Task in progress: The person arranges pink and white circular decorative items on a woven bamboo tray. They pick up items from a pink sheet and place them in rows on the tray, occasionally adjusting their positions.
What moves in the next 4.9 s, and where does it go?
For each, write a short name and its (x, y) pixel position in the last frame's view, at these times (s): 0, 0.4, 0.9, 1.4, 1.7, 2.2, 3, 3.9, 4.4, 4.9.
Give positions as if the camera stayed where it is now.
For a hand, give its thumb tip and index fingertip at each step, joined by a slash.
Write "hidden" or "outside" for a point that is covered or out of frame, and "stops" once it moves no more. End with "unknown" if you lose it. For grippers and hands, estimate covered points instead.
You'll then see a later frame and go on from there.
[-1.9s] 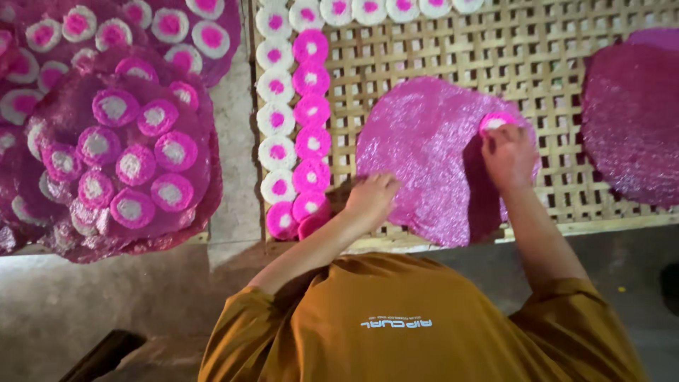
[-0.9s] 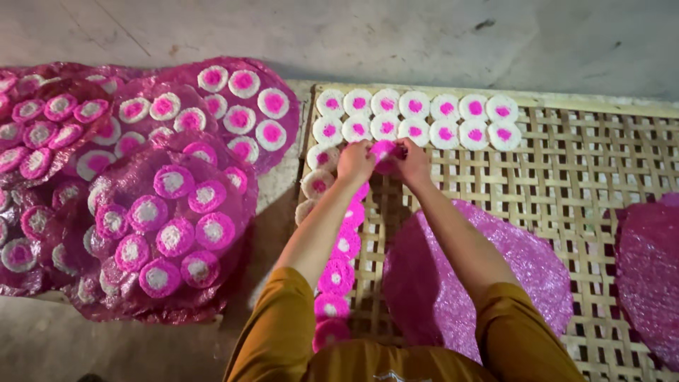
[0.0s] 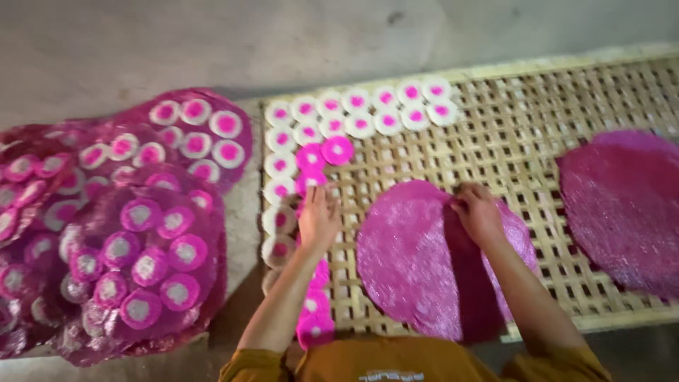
round pink sheet: (443, 260) (601, 187) (651, 209) hidden hidden hidden (643, 231) stops
round pink sheet: (143, 263) (143, 263) (143, 263) (143, 270) (180, 242) (168, 254) (391, 271) (401, 274) stops
pink disc with white center: (140, 214) (140, 214) (140, 214) (140, 214) (140, 214) (147, 214) (407, 230) (399, 190) (365, 163) (361, 155)
pink disc with white center: (120, 249) (120, 249) (120, 249) (120, 249) (120, 249) (130, 249) (377, 248) (387, 256) stops
pink disc with white center: (175, 221) (175, 221) (175, 221) (175, 221) (175, 221) (180, 216) (436, 252) (447, 260) stops
pink disc with white center: (86, 264) (86, 264) (86, 264) (86, 264) (86, 264) (93, 253) (339, 246) (350, 248) stops
pink disc with white center: (111, 290) (111, 290) (111, 290) (111, 290) (111, 290) (125, 279) (352, 279) (363, 284) stops
pink disc with white center: (150, 272) (150, 272) (150, 272) (150, 272) (150, 272) (170, 261) (398, 275) (410, 287) stops
pink disc with white center: (187, 253) (187, 253) (187, 253) (187, 253) (187, 253) (202, 245) (438, 287) (449, 296) stops
pink disc with white center: (140, 309) (140, 309) (140, 309) (140, 309) (140, 309) (167, 297) (372, 309) (383, 320) stops
pink disc with white center: (179, 292) (179, 292) (179, 292) (179, 292) (179, 292) (201, 285) (413, 317) (424, 327) stops
left hand: (339, 203)/(332, 184) (332, 222)/(326, 202) (298, 260)/(287, 243) (116, 322)/(100, 320) (126, 288)/(115, 288) (85, 284)/(82, 277) (337, 265)/(333, 248) (389, 192)/(386, 185) (351, 165)/(349, 158) (377, 254)/(374, 239)
right hand: (449, 207)/(457, 195) outside outside (313, 228)/(307, 215) (231, 207)/(234, 192) (210, 205)/(211, 201) (446, 256)/(450, 239) (405, 189)/(401, 174) (369, 159)/(373, 141) (411, 235)/(413, 228)

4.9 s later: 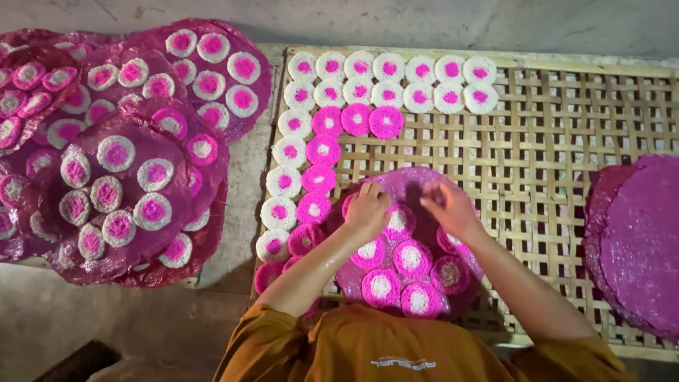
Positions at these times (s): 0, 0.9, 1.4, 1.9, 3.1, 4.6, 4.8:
pink disc with white center: (397, 221) (417, 127) (414, 122) (416, 117) stops
pink disc with white center: (454, 239) (454, 239) (454, 239) (453, 223) (444, 116) hidden hidden
pink disc with white center: (350, 207) (350, 207) (350, 207) (350, 207) hidden (481, 114) (478, 114)
left hand: (386, 216)/(385, 200) (405, 127)/(403, 121) (402, 130)/(402, 119) (446, 223)/(447, 206) (435, 114)/(432, 106) (465, 112)/(467, 105) (467, 112)/(468, 105)
right hand: (423, 202)/(427, 196) (423, 125)/(425, 114) (424, 121)/(431, 109) (475, 235)/(471, 229) (448, 118)/(458, 105) (485, 114)/(491, 100) (481, 115)/(489, 98)

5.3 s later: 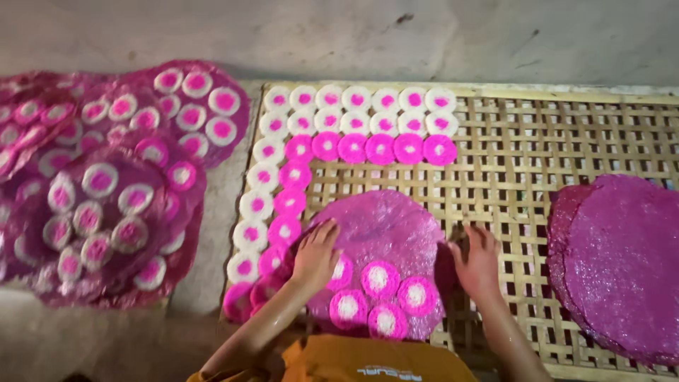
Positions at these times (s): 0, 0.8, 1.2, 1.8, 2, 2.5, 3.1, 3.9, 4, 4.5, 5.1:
pink disc with white center: (337, 270) (360, 265) (341, 192) (333, 165) (322, 167) (318, 161) stops
pink disc with white center: (379, 280) (379, 280) (379, 280) (379, 280) (379, 280) (369, 269) (370, 233) (354, 169) (351, 169) (346, 162) (346, 162)
pink disc with white center: (417, 295) (417, 295) (417, 295) (417, 295) (417, 295) (417, 295) (417, 295) (417, 295) (417, 295) (410, 286) (407, 256)
left hand: (341, 247)/(338, 225) (350, 290)/(347, 268) (325, 191)/(326, 184) (319, 159)/(314, 154) (317, 176)/(315, 164) (360, 269)/(359, 254) (358, 221)/(358, 212) (342, 171)/(341, 159) (345, 189)/(348, 180) (399, 284)/(401, 267) (398, 237)/(397, 224)
right hand: (450, 243)/(465, 226) (367, 262)/(345, 269) (344, 194)/(342, 190) (335, 163)/(340, 151) (346, 168)/(346, 153) (388, 287)/(384, 279) (383, 236)/(381, 223) (369, 169)/(372, 156) (376, 176)/(380, 160) (429, 292)/(430, 280) (424, 261)/(419, 256)

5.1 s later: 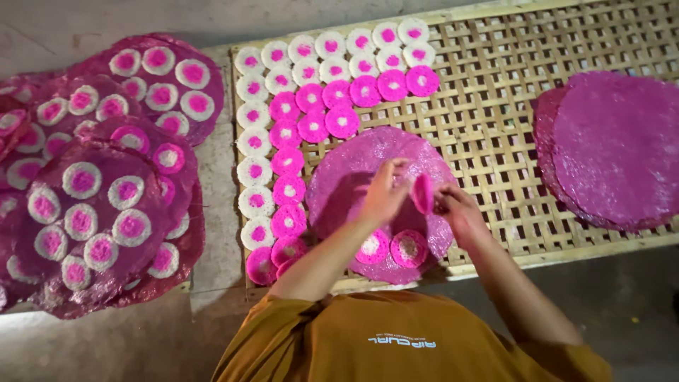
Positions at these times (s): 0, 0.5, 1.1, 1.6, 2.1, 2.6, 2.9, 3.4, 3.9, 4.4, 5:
pink disc with white center: (422, 194) (393, 153) (375, 119) (378, 111) stops
pink disc with white center: (370, 246) (370, 246) (370, 246) (370, 246) (380, 247) (406, 146) (400, 109) (398, 105) (408, 105) stops
pink disc with white center: (408, 248) (408, 248) (408, 248) (408, 248) (408, 248) (408, 248) (408, 248) (408, 248) (409, 243) (432, 228) (430, 100)
left hand: (411, 176)/(406, 166) (378, 161)/(388, 156) (363, 120)/(362, 111) (373, 233)/(374, 209) (381, 245)/(380, 226) (402, 138)/(395, 129) (389, 111)/(387, 102) (391, 126)/(390, 120) (402, 238)/(406, 221) (426, 207)/(422, 195) (419, 104)/(416, 93)
right hand: (440, 195)/(434, 191) (391, 167)/(394, 157) (379, 121)/(384, 104) (404, 188)/(400, 176) (401, 234)/(399, 221) (419, 145)/(412, 136) (406, 110)/(410, 92) (406, 104)/(415, 85) (433, 239)/(432, 230) (445, 217)/(432, 221) (435, 104)/(437, 92)

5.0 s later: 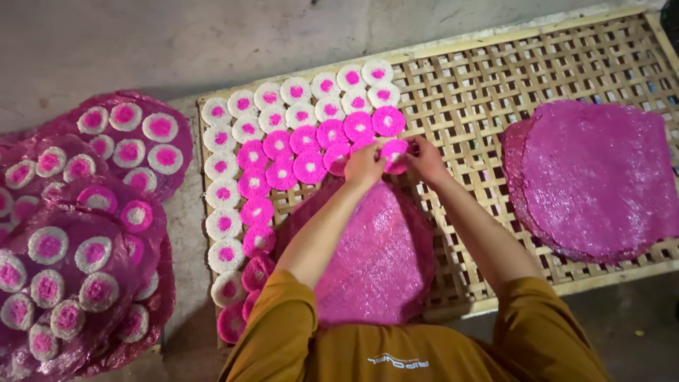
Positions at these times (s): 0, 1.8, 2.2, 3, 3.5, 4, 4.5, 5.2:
round pink sheet: (355, 255) hidden (527, 216) stops
pink disc with white center: (395, 156) (408, 163) stops
round pink sheet: (58, 284) (58, 284) (58, 284) (103, 307) (110, 314) stops
white disc with pink center: (92, 254) (92, 254) (92, 254) (92, 254) (151, 265) (284, 237) (316, 212) (318, 206)
left hand: (385, 158)/(382, 146) (337, 274)/(332, 259) (173, 323)/(155, 315) (166, 313)/(168, 308) (133, 280)/(123, 275) (262, 243)/(257, 233) (303, 216)/(301, 211) (145, 338)/(127, 328)

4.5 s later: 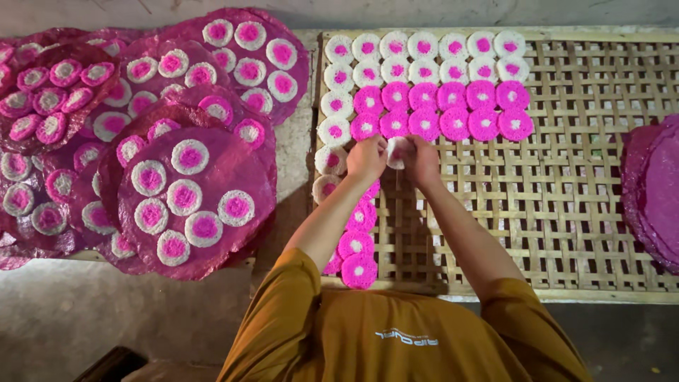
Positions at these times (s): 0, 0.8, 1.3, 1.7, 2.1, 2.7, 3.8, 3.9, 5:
white disc with pink center: (236, 208) (236, 208) (345, 199) (392, 173) (398, 176) (402, 171) stops
white disc with pink center: (204, 228) (204, 228) (204, 228) (204, 228) (204, 228) (198, 232) (397, 202) (399, 203) (386, 199)
white disc with pink center: (185, 197) (185, 197) (185, 197) (185, 197) (185, 197) (185, 197) (185, 197) (185, 197) (200, 177)
left hand: (385, 153)/(384, 148) (224, 222)/(211, 209) (342, 202)/(333, 188) (384, 173)/(382, 163) (386, 173)/(383, 159) (202, 230)/(186, 227) (389, 200)/(387, 188) (390, 201)/(388, 188) (209, 186)/(204, 184)
right hand: (400, 153)/(406, 140) (356, 191)/(356, 177) (362, 189)/(351, 189) (398, 178)/(403, 162) (408, 177)/(415, 160) (276, 226)/(267, 212) (408, 202)/(412, 185) (408, 205)/(411, 187) (302, 218)/(297, 203)

